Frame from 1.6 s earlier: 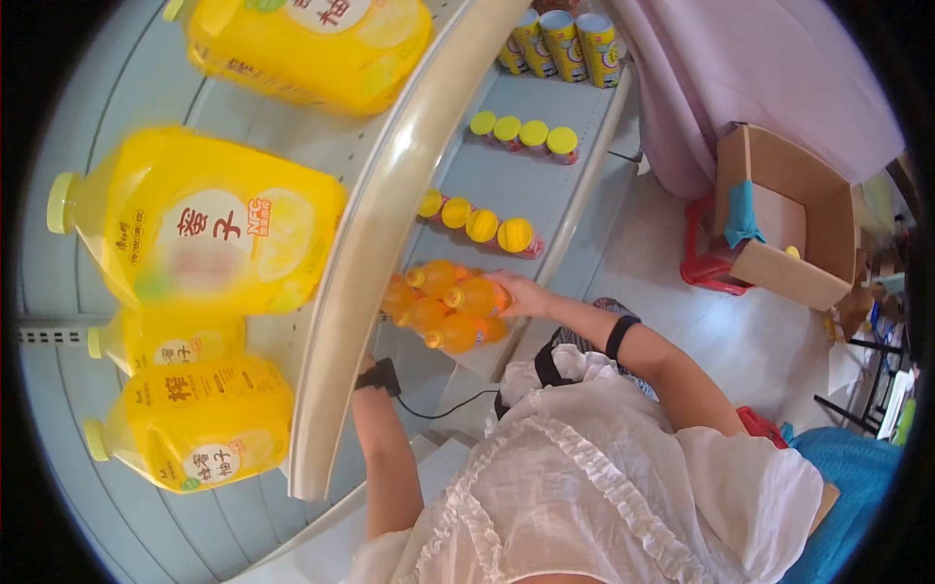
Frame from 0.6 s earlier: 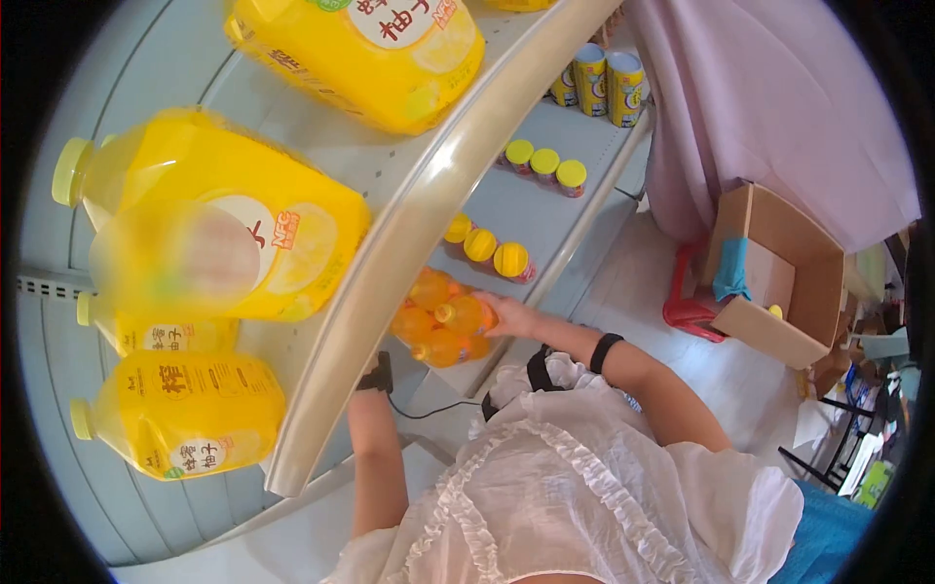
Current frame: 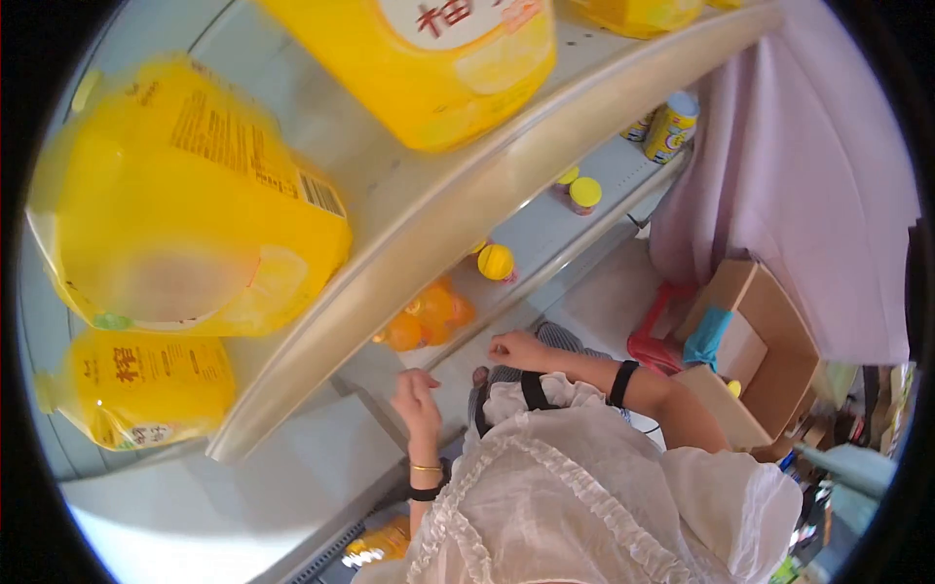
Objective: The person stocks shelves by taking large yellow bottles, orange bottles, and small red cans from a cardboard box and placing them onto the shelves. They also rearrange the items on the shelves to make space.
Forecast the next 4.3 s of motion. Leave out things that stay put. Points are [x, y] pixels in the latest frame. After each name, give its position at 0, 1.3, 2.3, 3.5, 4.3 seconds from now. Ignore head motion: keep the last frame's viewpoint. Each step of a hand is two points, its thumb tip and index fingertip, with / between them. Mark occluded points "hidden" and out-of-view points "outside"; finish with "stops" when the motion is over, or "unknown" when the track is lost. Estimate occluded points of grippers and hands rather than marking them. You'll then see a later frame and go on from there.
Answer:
small can with lime-yellow lid: [733, 388] [733, 388] [728, 388] [695, 435] [634, 382]
left hand: [413, 373]/[423, 380] [619, 492]/[615, 485] [739, 375]/[730, 371] [683, 454]/[685, 433] [640, 398]/[603, 366]
right hand: [492, 358]/[495, 354] [624, 489]/[622, 483] [735, 376]/[726, 376] [712, 416]/[699, 401] [664, 360]/[638, 344]

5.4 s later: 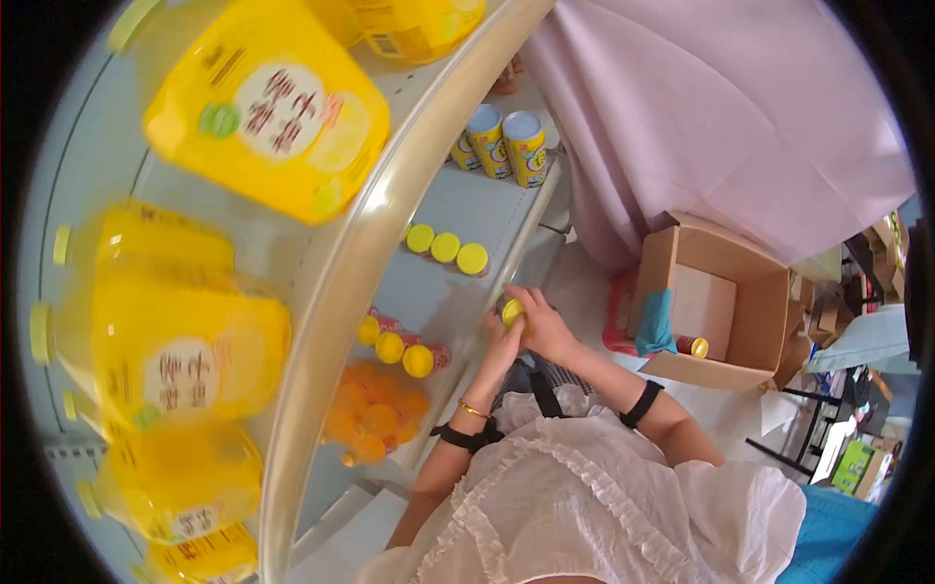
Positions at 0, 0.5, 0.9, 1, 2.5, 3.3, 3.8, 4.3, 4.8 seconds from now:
small can with lime-yellow lid: [513, 312] [489, 242] [476, 249] [475, 250] [482, 232] stops
small can with lime-yellow lid: [400, 230] [400, 230] [385, 236] [390, 226] [456, 216] stops
left hand: [519, 313]/[503, 302] [455, 222]/[443, 211] [400, 232]/[384, 231] [406, 223]/[389, 221] [464, 223]/[450, 201] [485, 380]/[490, 368] [508, 434]/[508, 427] [569, 425]/[568, 413] [602, 450]/[599, 438]
right hand: [514, 331]/[510, 286] [497, 251]/[485, 218] [491, 265]/[467, 228] [491, 267]/[467, 229] [498, 251]/[475, 201] [495, 406]/[479, 374] [525, 461]/[510, 427] [587, 456]/[569, 425] [625, 470]/[603, 458]

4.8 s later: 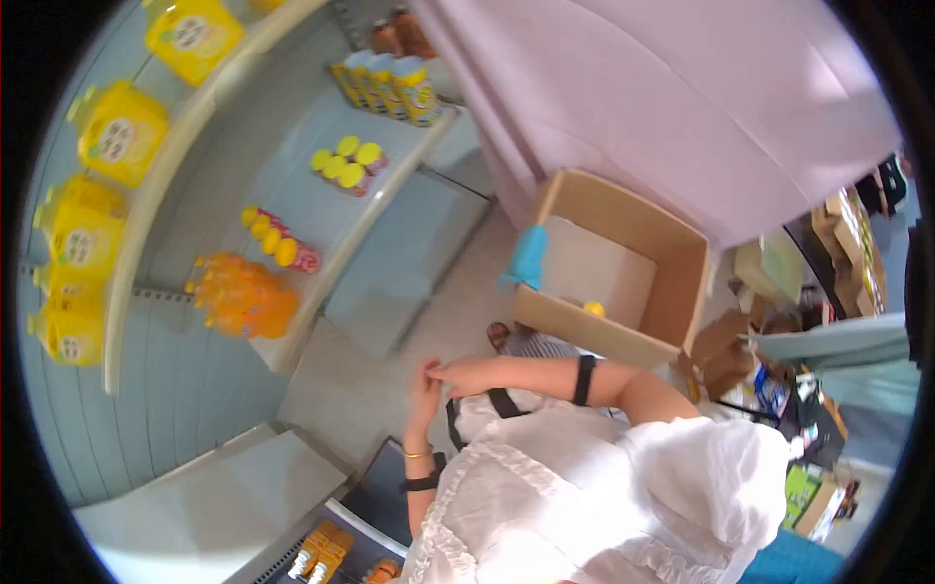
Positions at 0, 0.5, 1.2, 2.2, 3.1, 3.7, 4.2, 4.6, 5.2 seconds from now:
red can with yellow lid: [593, 310] [593, 310] [593, 310] [590, 297] [499, 397] [431, 416] [389, 321] [327, 289] [289, 243]
left hand: [438, 377]/[437, 363] [491, 426]/[483, 409] [511, 388]/[501, 373] [542, 384]/[527, 374] [453, 411]/[452, 383] [450, 438]/[410, 420] [411, 350]/[374, 325] [342, 318]/[315, 282] [315, 260]/[297, 237]
right hand: [450, 397]/[427, 377] [501, 443]/[478, 419] [568, 285]/[559, 270] [592, 295]/[588, 288] [529, 342]/[494, 343] [424, 346]/[400, 368] [381, 260]/[368, 285] [332, 237]/[321, 265] [276, 253]/[271, 218]

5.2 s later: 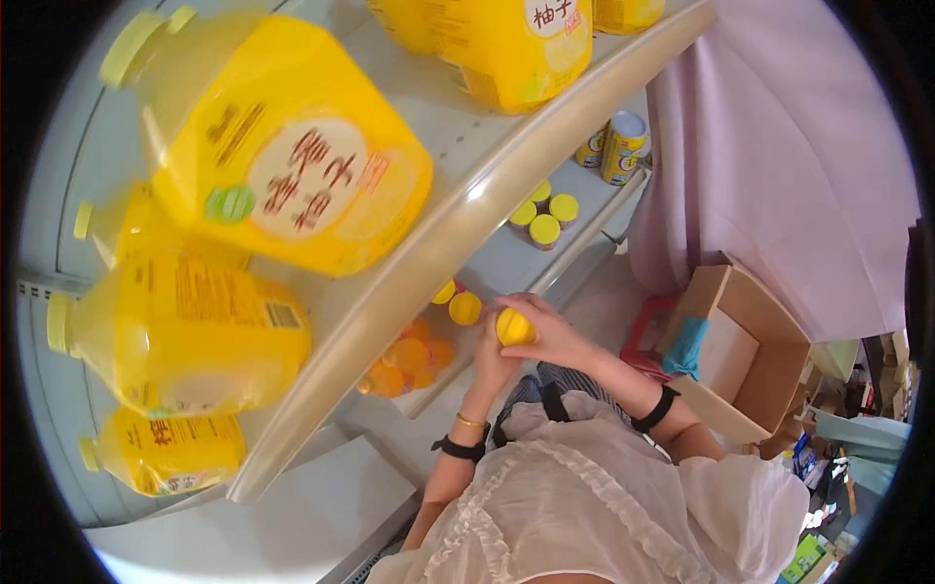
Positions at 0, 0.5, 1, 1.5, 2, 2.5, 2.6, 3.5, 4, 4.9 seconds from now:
red can with yellow lid: [513, 328] [488, 279] [492, 282] [489, 286] [492, 284] [492, 294] [492, 298] [491, 296] [491, 296] hidden
left hand: [528, 343]/[508, 312] [450, 275]/[434, 250] [436, 255]/[418, 233] [453, 239]/[436, 217] [490, 264]/[472, 245] [470, 279]/[455, 257] [473, 291]/[459, 268] [465, 458]/[451, 446] [482, 458]/[466, 453] [532, 532]/[518, 532]
right hand: [509, 347]/[501, 300] [485, 304]/[476, 261] [487, 315]/[474, 273] [486, 317]/[473, 274] [485, 310]/[486, 255] [485, 310]/[479, 278] [486, 312]/[479, 272] [489, 365]/[475, 350] [493, 407]/[481, 403] [496, 474]/[485, 470]

